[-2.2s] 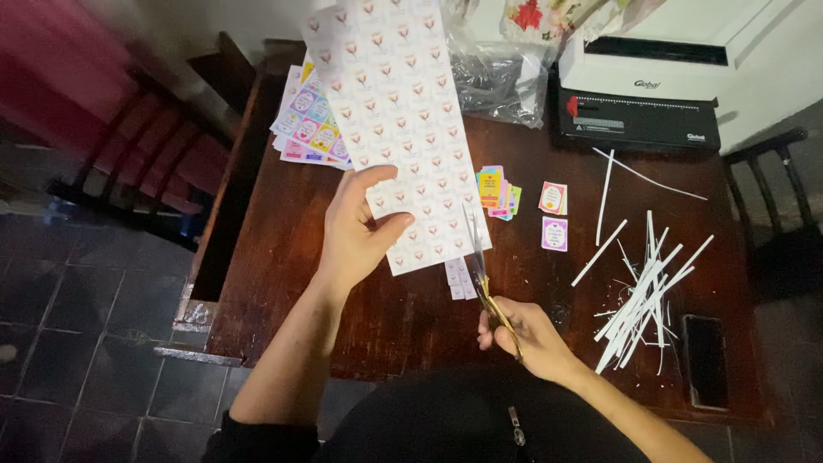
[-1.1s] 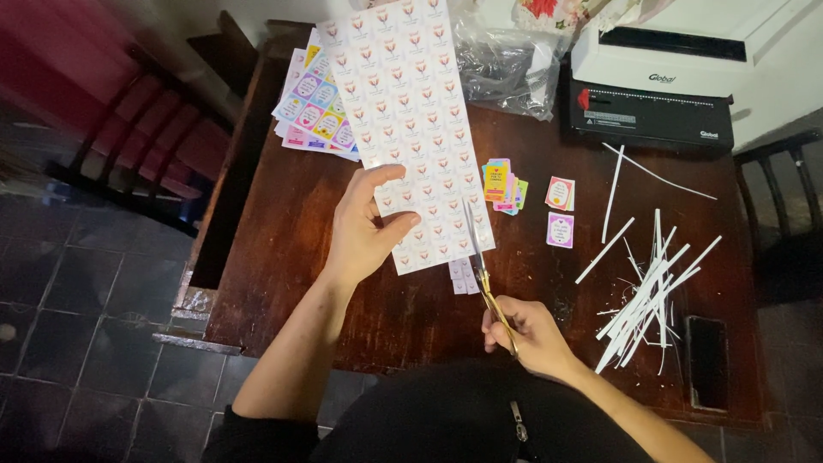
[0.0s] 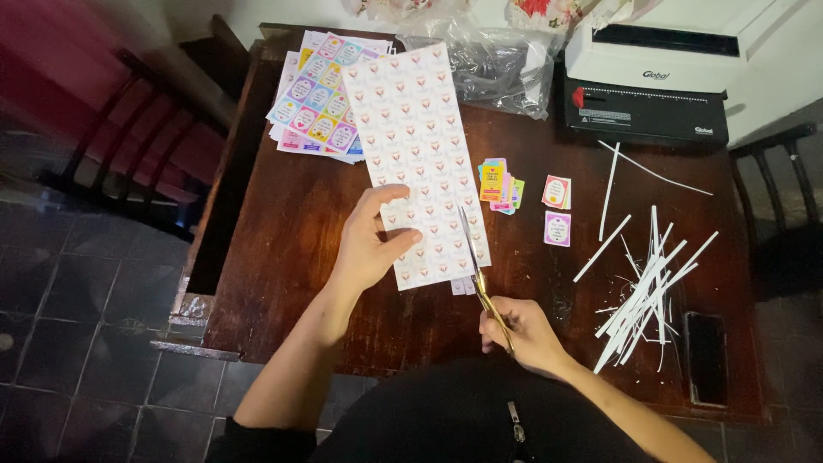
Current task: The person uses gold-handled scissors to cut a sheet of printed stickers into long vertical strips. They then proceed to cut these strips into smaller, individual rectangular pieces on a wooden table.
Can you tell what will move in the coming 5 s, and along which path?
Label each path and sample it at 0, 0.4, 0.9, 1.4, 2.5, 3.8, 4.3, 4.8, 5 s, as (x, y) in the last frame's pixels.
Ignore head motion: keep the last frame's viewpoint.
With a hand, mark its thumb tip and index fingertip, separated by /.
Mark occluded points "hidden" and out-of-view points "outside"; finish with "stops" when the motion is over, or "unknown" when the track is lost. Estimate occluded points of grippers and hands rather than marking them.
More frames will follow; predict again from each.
gold-handled scissors: (480, 283) (474, 287) (476, 272) (476, 273) (476, 267) (480, 257) (480, 259) (485, 253) (485, 253)
white sticker sheet with red logos: (418, 165) (412, 166) (425, 194) (420, 186) (425, 200) (441, 224) (441, 225) (448, 235) (447, 235)
left hand: (416, 235)/(408, 195) (405, 237)/(399, 196) (419, 253)/(414, 213) (420, 252)/(414, 213) (425, 265)/(418, 226) (437, 286)/(433, 246) (438, 287)/(434, 246) (443, 296)/(441, 255) (442, 297)/(441, 255)
right hand: (483, 323)/(485, 333) (508, 312)/(498, 339) (478, 312)/(473, 320) (476, 312)/(475, 321) (472, 305)/(473, 315) (472, 296)/(476, 304) stops

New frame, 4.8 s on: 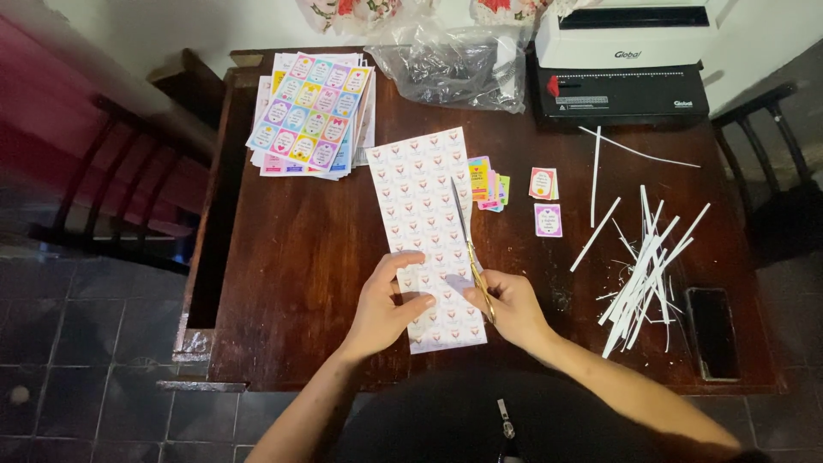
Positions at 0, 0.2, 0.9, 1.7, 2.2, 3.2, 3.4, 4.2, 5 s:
gold-handled scissors: (471, 252) (470, 252) (472, 252) (474, 245) (473, 241) (465, 238) (475, 278) (465, 286) (465, 286)
white sticker sheet with red logos: (428, 240) (428, 240) (431, 248) (436, 258) (437, 264) (421, 258) (366, 205) (381, 164) (382, 164)
left hand: (430, 301)/(424, 260) (430, 302)/(425, 261) (432, 307)/(428, 267) (435, 316)/(431, 276) (436, 321)/(431, 282) (424, 312)/(419, 275) (387, 262)/(371, 227) (403, 230)/(385, 193) (405, 232)/(388, 193)
right hand: (465, 293)/(472, 302) (463, 294)/(470, 302) (463, 286)/(466, 293) (465, 279)/(470, 288) (464, 275)/(466, 282) (461, 272)/(469, 285) (478, 315)/(485, 322) (476, 327)/(478, 334) (476, 329)/(478, 336)

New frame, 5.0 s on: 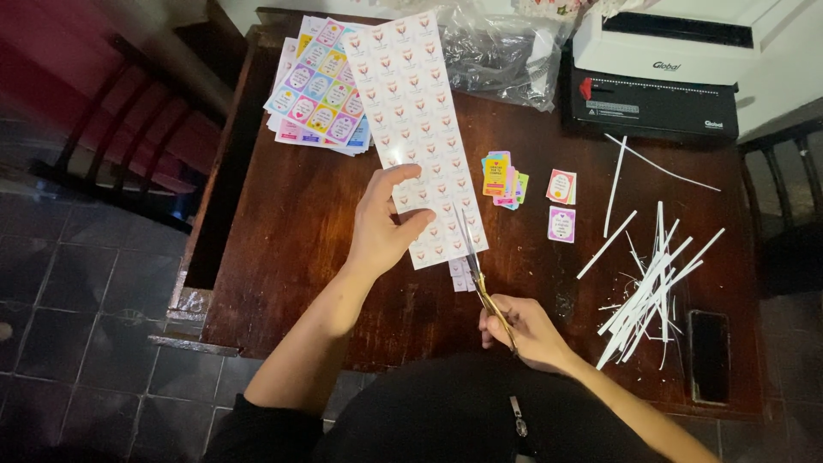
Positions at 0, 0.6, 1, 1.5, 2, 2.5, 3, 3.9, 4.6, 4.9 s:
white sticker sheet with red logos: (417, 141) (418, 140) (418, 141) (418, 141) (416, 139) (419, 139) (417, 141) (439, 171) (442, 180) (443, 181)
left hand: (429, 215)/(418, 173) (430, 216)/(420, 173) (430, 216)/(419, 175) (430, 217)/(419, 173) (429, 213)/(418, 172) (432, 215)/(421, 172) (431, 216)/(418, 173) (442, 235)/(436, 195) (448, 244)/(442, 204) (449, 244)/(442, 205)

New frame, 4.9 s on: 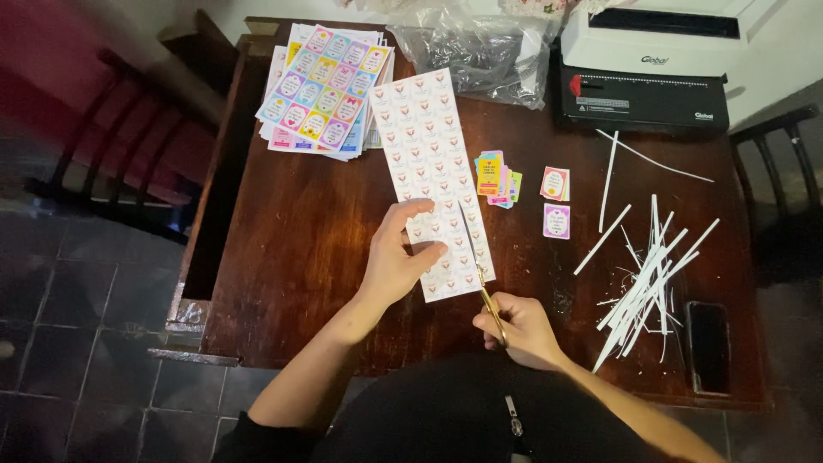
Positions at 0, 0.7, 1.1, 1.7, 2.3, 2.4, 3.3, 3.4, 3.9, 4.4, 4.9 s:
gold-handled scissors: (481, 274) (480, 268) (480, 267) (480, 270) (482, 269) (482, 269) (478, 258) (478, 259) (476, 251) (475, 248) (474, 245)
white sticker sheet with red logos: (433, 185) (441, 205) (443, 204) (445, 237) (452, 244) (452, 245) (452, 255) (452, 256) (453, 261) (451, 261) (448, 267)
left hand: (442, 247)/(433, 209) (450, 266)/(443, 226) (451, 265)/(445, 227) (438, 248)/(435, 215) (446, 257)/(443, 223) (445, 257)/(442, 222) (442, 268)/(440, 233) (442, 267)/(440, 232) (444, 274)/(442, 240) stops
right hand: (476, 317)/(484, 326) (477, 309)/(480, 319) (474, 312)/(481, 320) (475, 312)/(479, 313) (475, 311)/(485, 319) (474, 312)/(485, 321) (469, 297)/(469, 303) (468, 298)/(472, 304) (467, 287)/(470, 292) (465, 282)/(469, 290) (463, 277)/(469, 288)

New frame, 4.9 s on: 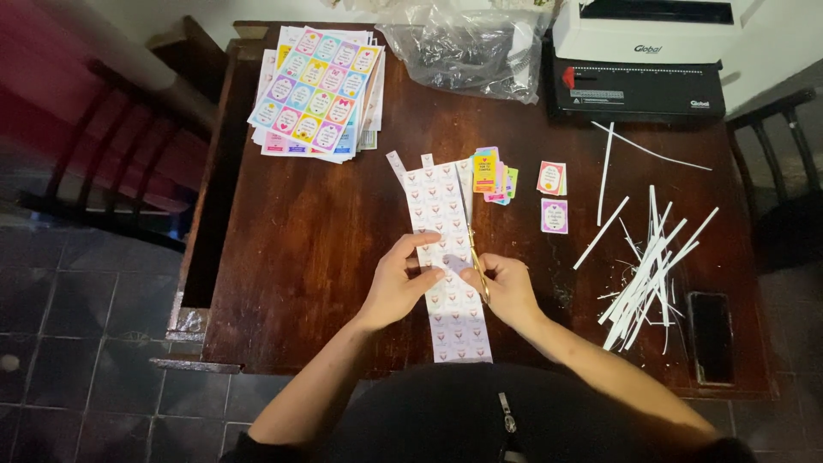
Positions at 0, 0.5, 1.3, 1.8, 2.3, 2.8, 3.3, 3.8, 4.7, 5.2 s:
gold-handled scissors: (472, 239) (466, 232) (470, 289) (471, 280) (471, 280) (472, 279) (472, 280) (468, 277) (462, 268) (467, 268)
white sticker sheet with red logos: (446, 262) (444, 259) (361, 142) (392, 137) (395, 141) (396, 140) (398, 146) (401, 156) (416, 187) (418, 183)
left hand: (440, 274)/(438, 240) (444, 303)/(441, 275) (393, 217)/(375, 177) (417, 224)/(405, 180) (419, 228)/(407, 182) (421, 226)/(409, 182) (422, 227)/(410, 183) (422, 232)/(410, 187) (428, 252)/(420, 211) (434, 255)/(426, 215)
right hand: (462, 272)/(469, 283) (457, 257)/(459, 266) (479, 335)/(488, 336) (485, 329)/(482, 331) (483, 327)/(480, 333) (484, 327)/(480, 332) (478, 329)/(486, 333) (472, 328)/(485, 332) (468, 311)/(469, 320) (464, 313)/(472, 320)

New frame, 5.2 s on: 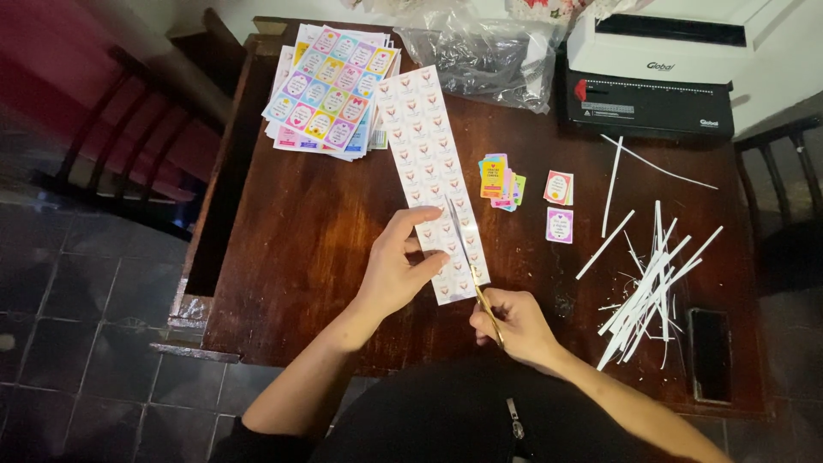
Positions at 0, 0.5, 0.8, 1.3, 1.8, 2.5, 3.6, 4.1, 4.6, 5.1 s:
gold-handled scissors: (475, 273) (473, 273) (470, 280) (466, 274) (472, 272) (470, 273) (474, 262) (474, 263) (473, 256) (464, 252)
white sticker sheet with red logos: (433, 185) (431, 187) (420, 201) (435, 230) (444, 237) (441, 238) (457, 263) (458, 262) (459, 270) (451, 275)
left hand: (445, 257)/(439, 217) (445, 259)/(439, 216) (429, 245)/(424, 210) (430, 252)/(428, 221) (441, 260)/(439, 229) (438, 256)/(436, 225) (444, 255)/(444, 223) (443, 254)/(441, 224) (449, 265)/(446, 236) (441, 262)/(439, 236)
right hand: (470, 317)/(477, 325) (469, 318)/(477, 326) (466, 322)/(478, 331) (472, 310)/(464, 318) (469, 313)/(476, 320) (467, 315)/(477, 325) (469, 301)/(477, 313) (465, 300)/(473, 308) (465, 287)/(465, 292) (455, 281)/(458, 288)

